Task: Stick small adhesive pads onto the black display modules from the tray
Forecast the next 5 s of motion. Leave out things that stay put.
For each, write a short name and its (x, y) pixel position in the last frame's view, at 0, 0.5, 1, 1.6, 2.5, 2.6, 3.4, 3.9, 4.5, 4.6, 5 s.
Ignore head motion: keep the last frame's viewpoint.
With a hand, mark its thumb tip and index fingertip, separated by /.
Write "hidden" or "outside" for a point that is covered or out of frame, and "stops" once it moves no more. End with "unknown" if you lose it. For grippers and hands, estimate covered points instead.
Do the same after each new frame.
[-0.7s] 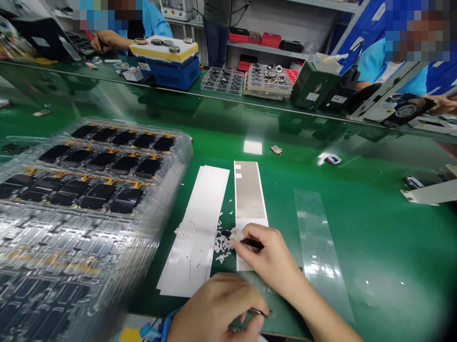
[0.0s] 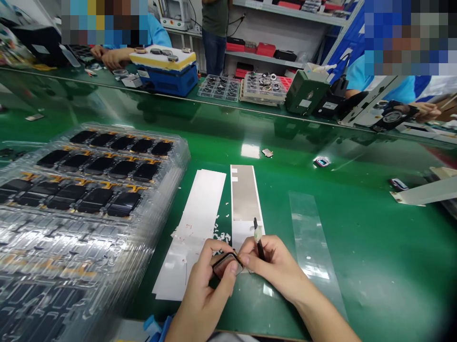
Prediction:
black tweezers with taped grip: (259, 242) (258, 247) (257, 248) (294, 262) (291, 265) (292, 265) (309, 277) (307, 272) (337, 281) (344, 282) (335, 291)
black display module: (226, 264) (227, 261) (226, 258) (237, 258) (239, 256) (239, 256) (244, 263) (245, 263) (241, 264) (241, 268) (269, 284)
left hand: (234, 258)/(230, 258) (230, 257)/(231, 260) (229, 254)/(230, 257) (237, 256)/(241, 260) (240, 257)/(243, 259) (240, 257)/(243, 259) (242, 250)/(246, 255) (243, 250)/(246, 258) (248, 254)/(240, 259) (251, 260)/(244, 263) (273, 284)/(277, 283)
right hand: (235, 260)/(242, 268) (235, 253)/(241, 266) (233, 251)/(240, 266) (277, 260)/(272, 265) (271, 262)/(268, 264) (274, 263)/(272, 266) (284, 264)/(291, 270) (284, 262)/(290, 265) (307, 268)/(315, 273) (311, 272)/(321, 274) (301, 282)/(305, 278)

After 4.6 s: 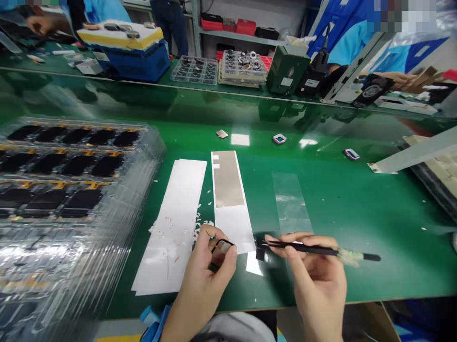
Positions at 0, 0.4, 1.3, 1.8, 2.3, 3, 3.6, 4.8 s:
black tweezers with taped grip: (320, 251) (315, 260) (318, 258) (337, 292) (308, 299) (298, 276) (298, 277) (298, 280)
black display module: (222, 253) (253, 263) (250, 261) (240, 264) (232, 257) (234, 249) stops
small black adhesive pad: (260, 255) (260, 255) (262, 254) (260, 262) (234, 261) hidden hidden hidden
left hand: (233, 243)/(226, 247) (256, 262)/(260, 261) (254, 262)/(260, 259) (247, 258)/(261, 241) (237, 254)/(252, 232) (237, 252)/(243, 218) stops
right hand: (290, 246)/(300, 246) (284, 256)/(288, 252) (290, 254)/(298, 254) (297, 274)/(320, 282) (268, 274)/(288, 287) (265, 259)/(281, 264) (265, 260)/(280, 265) (262, 260)/(275, 267)

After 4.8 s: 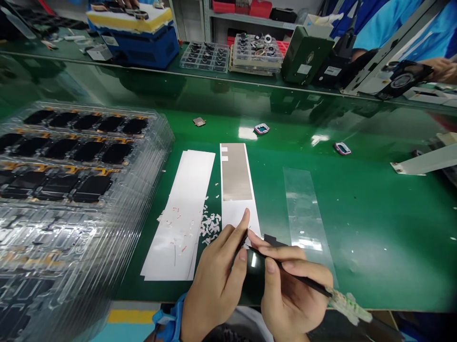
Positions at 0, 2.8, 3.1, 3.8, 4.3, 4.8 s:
black tweezers with taped grip: (313, 284) (264, 278) (245, 272) (231, 259) (238, 223) (245, 220)
black display module: hidden (212, 263) (214, 238) (215, 239) (222, 256) (211, 240)
left hand: (244, 246)/(250, 212) (214, 255)/(224, 258) (220, 230)/(223, 238) (222, 235)/(227, 239) (227, 250)/(230, 254) (214, 233)/(216, 240)
right hand: (271, 258)/(287, 268) (237, 257)/(227, 258) (243, 240)/(228, 233) (240, 233)/(226, 234) (223, 224)/(229, 234) (216, 239)/(224, 241)

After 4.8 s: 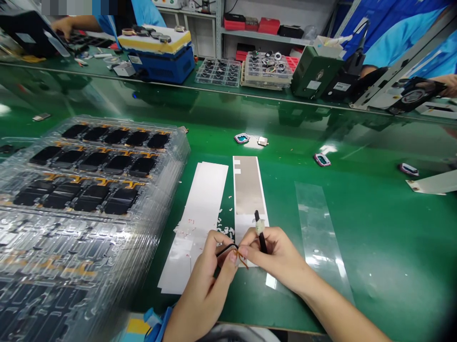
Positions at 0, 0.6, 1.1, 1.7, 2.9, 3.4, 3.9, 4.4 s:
black tweezers with taped grip: (261, 237) (262, 244) (293, 256) (313, 266) (315, 277) (313, 276) (345, 289) (341, 289)
black display module: (228, 256) (229, 255) (237, 248) (237, 250) (244, 259) (243, 261) (275, 279) (276, 280)
small gray adhesive pad: hidden hidden (246, 262) (255, 267) (248, 261) (248, 262) hidden hidden
left hand: (231, 249)/(231, 255) (234, 250)/(233, 255) (239, 247)/(241, 251) (240, 246)/(243, 246) (240, 244)/(241, 250) (241, 250)/(238, 255) (278, 281)/(281, 283) (279, 279)/(282, 283)
right hand: (234, 256)/(241, 258) (236, 251)/(243, 261) (279, 252)/(271, 260) (292, 263)/(293, 265) (289, 263)/(295, 269) (295, 266)/(299, 270) (312, 280)/(314, 276) (307, 280)/(307, 276)

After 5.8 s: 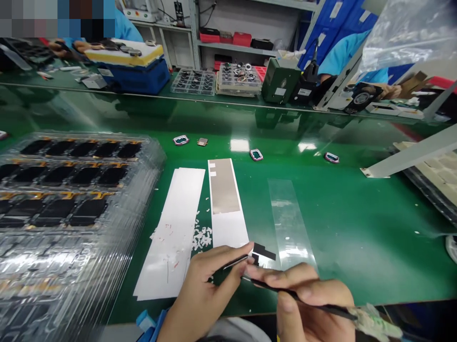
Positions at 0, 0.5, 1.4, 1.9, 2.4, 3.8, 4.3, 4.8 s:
black tweezers with taped grip: (328, 308) (283, 273) (279, 260) (279, 260) (279, 266) hidden hidden (267, 282)
black display module: (232, 263) (200, 251) (204, 240) (207, 238) (206, 237) hidden (245, 152) (245, 152)
black display module: outside outside outside outside outside outside outside (107, 315)
small black adhesive pad: (243, 276) (213, 252) hidden hidden hidden hidden hidden hidden
left hand: (242, 262)/(255, 245) (225, 249)/(233, 214) (222, 248)/(229, 214) (222, 247)/(229, 213) (223, 247)/(229, 213) outside/(124, 300) outside (76, 326)/(92, 319)
right hand: (288, 286)/(305, 294) (251, 256)/(260, 265) (252, 249)/(259, 252) (252, 249)/(258, 254) (249, 251)/(255, 256) unknown

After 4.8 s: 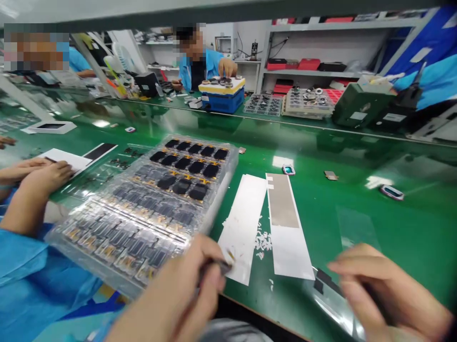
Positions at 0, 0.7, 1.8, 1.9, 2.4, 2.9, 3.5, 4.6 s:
black tweezers with taped grip: (375, 302) (286, 272) (294, 238) (295, 239) (292, 244) (294, 246) (341, 222) (405, 264)
black display module: (220, 265) (259, 247) (257, 248) (257, 249) (257, 250) (258, 250) (290, 263) (288, 241)
small gray adhesive pad: hidden hidden hidden hidden hidden hidden (300, 224) (318, 241)
left hand: (219, 260)/(225, 260) (267, 243)/(269, 249) (266, 241)/(261, 248) (267, 241)/(260, 250) (261, 242)/(259, 247) (266, 242)/(260, 247) (293, 262)/(301, 262) (295, 235)/(296, 236)
right hand: (332, 271)/(330, 272) (288, 251)/(272, 237) (270, 240)/(269, 251) (270, 241)/(268, 251) (268, 242)/(269, 252) (268, 242)/(269, 253) (322, 215)/(316, 224) (367, 248)/(373, 249)

